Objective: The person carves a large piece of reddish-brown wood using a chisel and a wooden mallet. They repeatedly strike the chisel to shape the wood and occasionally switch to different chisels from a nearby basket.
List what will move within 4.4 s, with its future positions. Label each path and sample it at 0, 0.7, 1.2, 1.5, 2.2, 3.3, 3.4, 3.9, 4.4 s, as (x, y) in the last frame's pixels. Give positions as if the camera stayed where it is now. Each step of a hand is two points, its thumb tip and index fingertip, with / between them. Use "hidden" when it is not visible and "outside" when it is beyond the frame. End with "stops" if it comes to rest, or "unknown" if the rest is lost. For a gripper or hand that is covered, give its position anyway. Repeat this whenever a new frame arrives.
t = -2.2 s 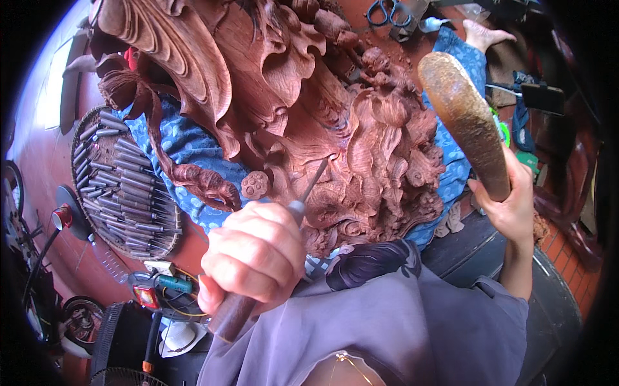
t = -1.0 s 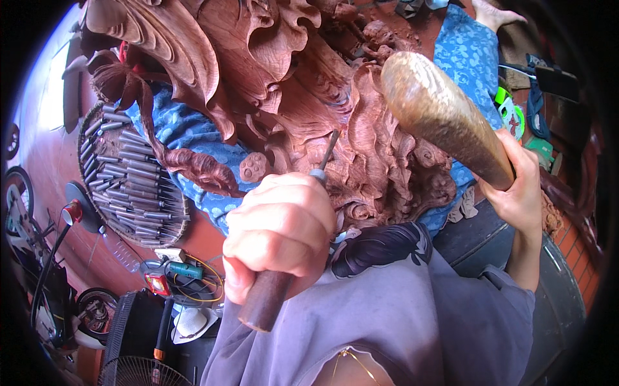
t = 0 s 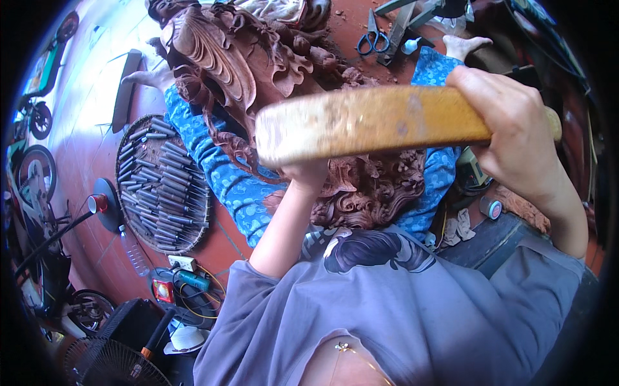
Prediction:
wooden mallet: (397, 121) (478, 32) (457, 35) (445, 33) (544, 77) (473, 114) (468, 111) (457, 116) (463, 142)
chisel with reddish-brown handle and metal collar: hidden (391, 148) (371, 129) (366, 133) (361, 132) (245, 175) (227, 157) (250, 179) (246, 181)
left hand: (320, 133)/(298, 113) (458, 158)/(421, 141) (405, 102)/(394, 131) (387, 99)/(388, 121) (369, 96)/(372, 132) (277, 189)/(273, 160) (261, 172)/(238, 154) (309, 166)/(293, 159) (308, 171)/(299, 163)
right hand: (474, 122)/(456, 81) (472, 107)/(476, 92) (457, 116)/(456, 91) (448, 113)/(449, 87) (474, 113)/(481, 98) (448, 154)/(455, 137) (445, 154)/(451, 137) (438, 155)/(442, 139) (449, 171)/(453, 158)

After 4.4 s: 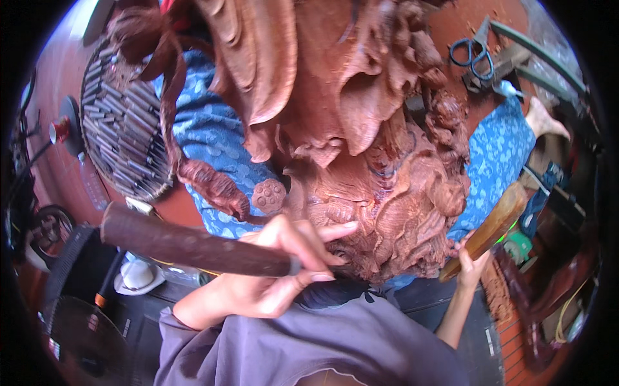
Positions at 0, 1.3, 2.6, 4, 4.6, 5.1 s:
wooden mallet: (488, 230) (493, 215) (482, 221) (479, 222) (489, 210) (497, 204)
chisel with reddish-brown handle and metal collar: (227, 256) (202, 242) hidden hidden hidden hidden
left hand: (327, 270)/(320, 261) (286, 286)/(275, 273) (148, 184)/(152, 185) (135, 166)/(136, 166) (162, 146)/(163, 147) (133, 88)/(133, 96)
right hand: (458, 245)/(470, 235) (462, 237)/(472, 228) (463, 238)/(470, 227) (463, 228)/(466, 220) (474, 219)/(478, 211) (479, 217)/(483, 212)

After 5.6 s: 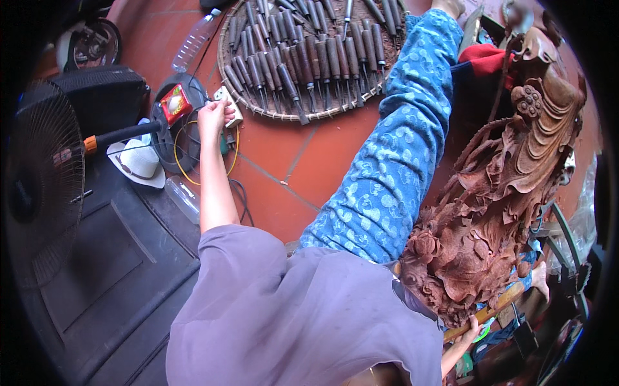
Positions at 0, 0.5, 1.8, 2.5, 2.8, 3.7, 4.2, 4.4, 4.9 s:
narrow chisel with dark brown handle: hidden hidden hidden (444, 147) (477, 238) (477, 242) (478, 242) (478, 241) (485, 227)
left hand: (226, 96)/(230, 103) (240, 77)/(240, 79) (353, 51)/(338, 41) (454, 130)/(476, 112) (478, 244)/(489, 220) (481, 253)/(487, 232) (481, 253)/(487, 231) (481, 251)/(487, 231) (486, 240)/(496, 219)

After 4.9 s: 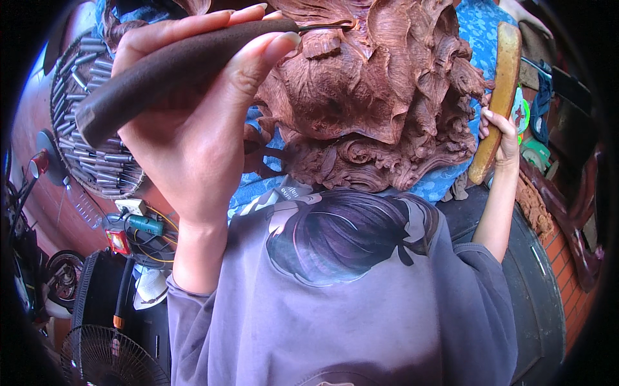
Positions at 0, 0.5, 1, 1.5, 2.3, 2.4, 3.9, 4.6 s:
wooden mallet: (500, 101) (530, 89) hidden hidden (532, 23) (532, 24) hidden hidden
narrow chisel with dark brown handle: (208, 53) (220, 2) (253, 28) outside (221, 76) (222, 76) hidden outside
left hand: (256, 46)/(211, 19) (300, 21)/outside (326, 13)/outside (340, 2)/outside (283, 66)/(237, 38) (282, 65)/(237, 38) (307, 31)/(284, 1) (345, 15)/outside
right hand: (488, 111)/(483, 100) (506, 118)/(508, 91) unknown

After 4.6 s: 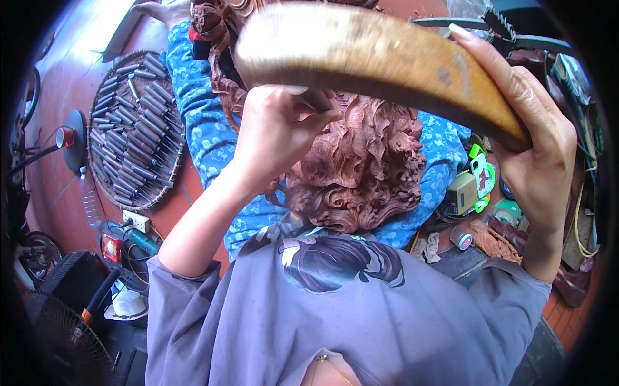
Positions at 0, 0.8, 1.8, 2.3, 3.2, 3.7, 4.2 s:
wooden mallet: (397, 66) (398, 86) (371, 104) (330, 136) (473, 157) (454, 157) (491, 170)
narrow chisel with dark brown handle: (314, 98) (269, 140) (270, 153) hidden hidden hidden (339, 237)
left hand: (332, 112)/(330, 97) (290, 146)/(275, 139) (291, 157)/(293, 154) (274, 152)/(282, 137) (331, 129)/(341, 108) (352, 130)/(366, 116) (338, 235)/(354, 211)
right hand: (489, 121)/(465, 41) (461, 131)/(449, 70) (444, 136)/(427, 73) (454, 119)/(393, 53) (506, 163)/(510, 130) (497, 165)/(489, 135) (488, 141)/(498, 133)

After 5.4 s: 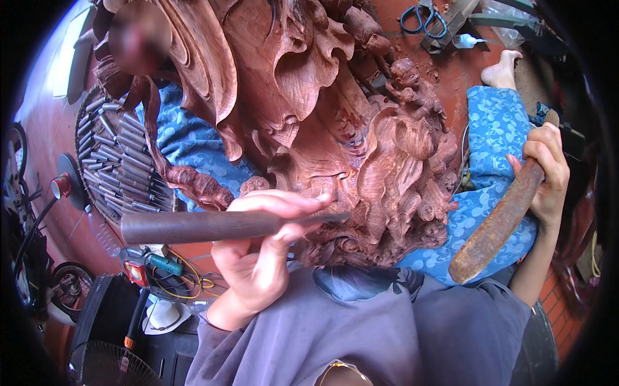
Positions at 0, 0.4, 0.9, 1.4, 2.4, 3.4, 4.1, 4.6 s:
wooden mallet: (508, 210) (502, 205) (497, 205) (489, 232) (471, 302) (547, 280) (565, 225) (591, 210)
narrow chisel with dark brown handle: (237, 225) (278, 246) (290, 249) (325, 261) (379, 276) (391, 311) (390, 307) (388, 323)
left hand: (306, 227)/(279, 206) (325, 207)/(316, 202) (329, 205)/(321, 200) (334, 216)/(334, 200) (364, 264)/(382, 234) (400, 368)/(420, 346) (409, 372)/(404, 341) outside/(399, 361)
right hand: (512, 160)/(529, 155) (511, 161)/(526, 155) (512, 161)/(524, 154) (502, 192)/(522, 182) (534, 266)/(540, 261) (539, 213)/(555, 224) (548, 204)/(560, 211) (554, 209)/(569, 206)

